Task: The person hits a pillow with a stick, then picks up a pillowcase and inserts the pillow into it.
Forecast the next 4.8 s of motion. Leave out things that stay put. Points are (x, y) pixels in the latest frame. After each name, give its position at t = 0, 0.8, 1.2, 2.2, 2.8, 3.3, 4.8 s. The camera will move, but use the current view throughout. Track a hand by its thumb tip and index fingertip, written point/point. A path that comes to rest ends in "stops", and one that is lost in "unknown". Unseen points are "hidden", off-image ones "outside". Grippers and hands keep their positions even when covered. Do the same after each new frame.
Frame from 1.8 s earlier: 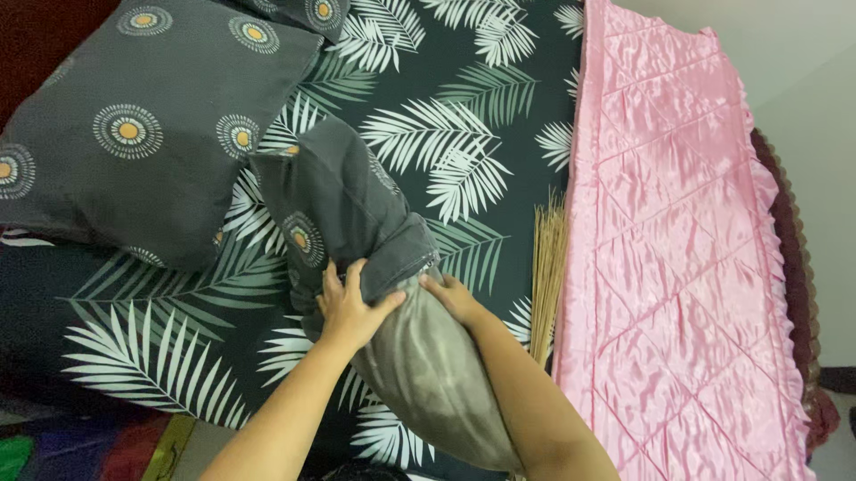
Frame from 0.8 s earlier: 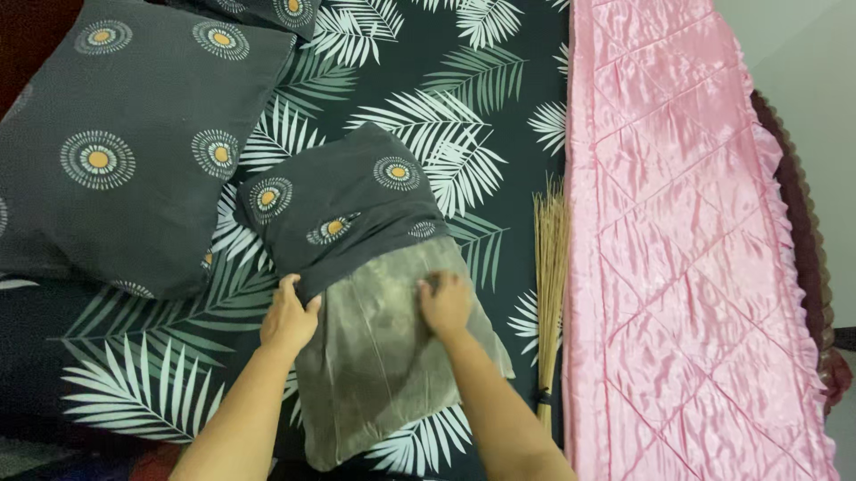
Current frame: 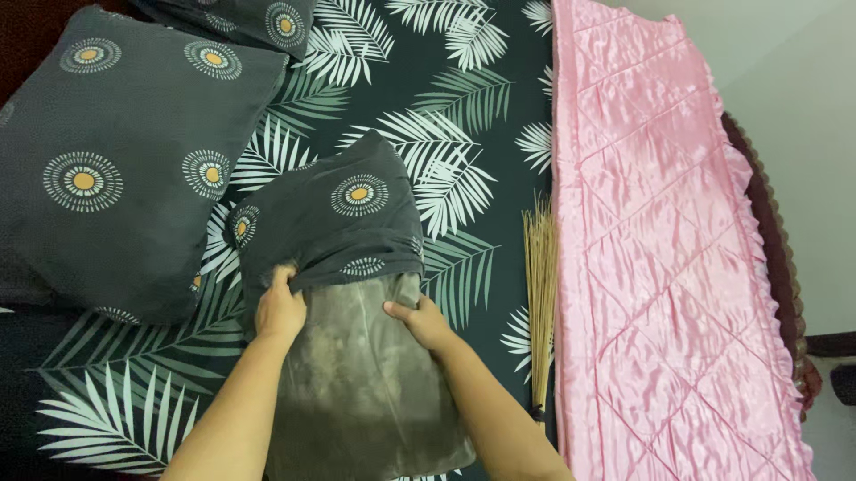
olive-grey satin pillow: (364, 367) (404, 409) (389, 408) (373, 375) (371, 355) (363, 355) (428, 392)
dark grey pillowcase with sunburst print: (334, 220) (435, 234) (429, 228) (384, 198) (389, 193) (385, 205) (428, 237)
left hand: (300, 291)/(291, 272) (406, 298)/(379, 255) (374, 280)/(370, 260) (371, 264)/(363, 211) (364, 231)/(379, 204) (366, 257)/(389, 236) (384, 306)/(383, 277)
right hand: (387, 305)/(403, 299) (414, 328)/(440, 306) (394, 308)/(417, 295) (363, 274)/(367, 246) (357, 269)/(367, 240) (363, 275)/(369, 258) (448, 317)/(462, 319)

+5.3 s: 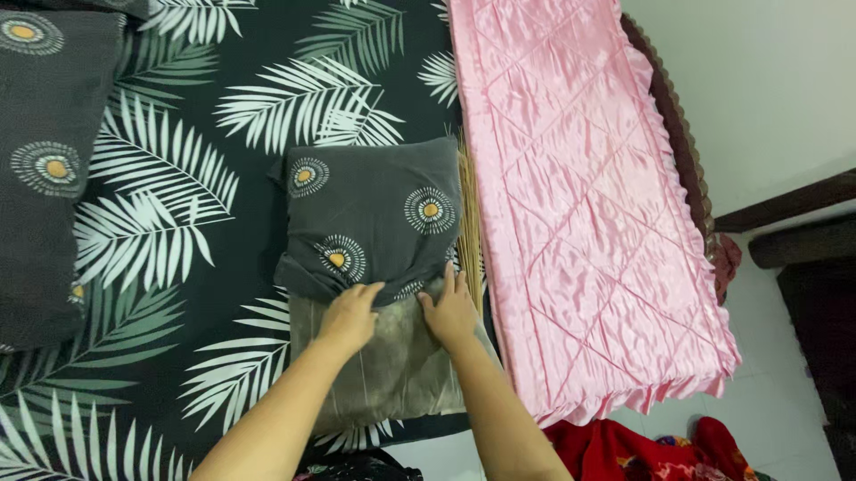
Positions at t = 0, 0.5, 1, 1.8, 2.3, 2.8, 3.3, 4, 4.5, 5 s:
olive-grey satin pillow: (388, 354) (384, 354) (389, 364) (371, 353) (323, 389) (357, 402) (379, 418) (383, 454) outside outside
dark grey pillowcase with sunburst print: (372, 218) (375, 219) (386, 229) (397, 221) (366, 188) (337, 209) (402, 243) (397, 274) (395, 324) (346, 335)
left hand: (378, 316)/(382, 285) (350, 299)/(340, 269) (356, 329)/(340, 301) (344, 316)/(329, 327) (343, 286)/(305, 263) (397, 346)/(385, 330) (347, 323)/(332, 291) (327, 394)/(318, 385) outside outside
right hand: (423, 295)/(451, 266) (436, 293)/(439, 294) (429, 314)/(447, 299) (388, 294)/(404, 266) (379, 268)/(379, 256) (367, 325)/(402, 291) (422, 368)/(442, 353) (434, 375)/(448, 364) (429, 380)/(442, 376) (368, 450)/(383, 442)

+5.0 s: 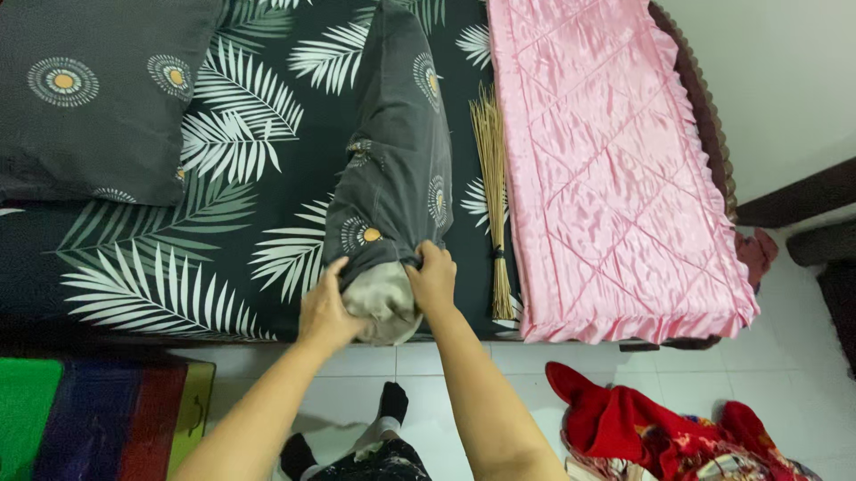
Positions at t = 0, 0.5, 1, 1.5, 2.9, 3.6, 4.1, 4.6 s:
olive-grey satin pillow: (383, 301) (378, 333) (322, 312) (314, 298) (372, 268) (392, 306) (410, 285) (516, 89)
dark grey pillowcase with sunburst print: (395, 154) (383, 174) (313, 190) (301, 186) (287, 140) (313, 163) (310, 150) (414, 211)
left hand: (375, 324)/(343, 257) (341, 333)/(330, 322) (255, 350)/(214, 323) (268, 335)/(233, 310) (333, 240)/(328, 241) (381, 292)/(400, 221) (389, 260)/(397, 225) (460, 111)/(423, 85)
right hand: (406, 264)/(418, 256) (422, 283)/(430, 274) (353, 298)/(363, 279) (368, 291)/(379, 280) (370, 265)/(391, 243) (410, 282)/(410, 256) (461, 254)/(441, 256) (500, 142)/(548, 51)

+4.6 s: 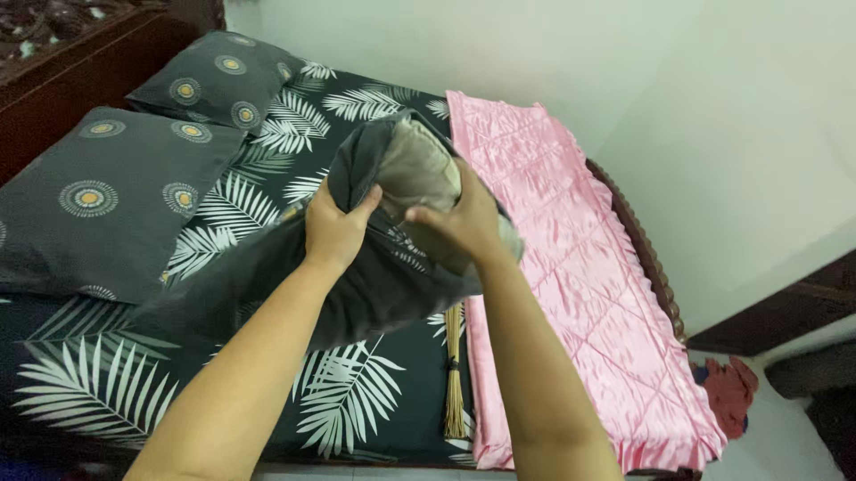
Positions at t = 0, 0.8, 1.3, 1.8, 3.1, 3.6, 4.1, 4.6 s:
olive-grey satin pillow: (421, 180) (322, 197) (318, 187) (313, 197) (340, 155) (321, 152) (291, 152) (244, 166)
dark grey pillowcase with sunburst print: (341, 267) (257, 252) (261, 247) (269, 240) (263, 213) (253, 214) (254, 215) (230, 208)
left hand: (377, 193)/(354, 176) (226, 123)/(239, 126) (238, 179)/(262, 164) (257, 139)/(277, 115) (235, 116)/(230, 98) (209, 138)/(213, 131) (199, 127)/(209, 120) (256, 113)/(265, 91)
right hand: (409, 217)/(448, 158) (266, 237)/(266, 192) (245, 219)/(260, 189) (298, 179)/(302, 183) (273, 137)/(297, 149) (277, 130)/(299, 149) (353, 126)/(376, 131) (272, 133)/(279, 134)

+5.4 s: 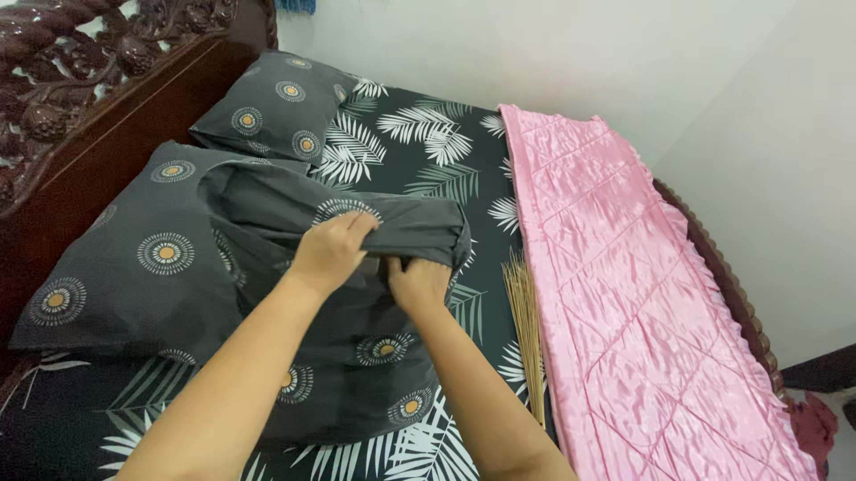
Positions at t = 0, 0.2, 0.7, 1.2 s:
dark grey pillowcase with sunburst print: (348, 314) (338, 313) (334, 320) (326, 339)
left hand: (364, 247)/(371, 227) (345, 263)/(360, 236) (341, 272)/(361, 242) (368, 315)/(376, 291)
right hand: (389, 252)/(402, 242) (390, 262)/(404, 248) (436, 268)/(458, 252) (421, 223)/(453, 195)

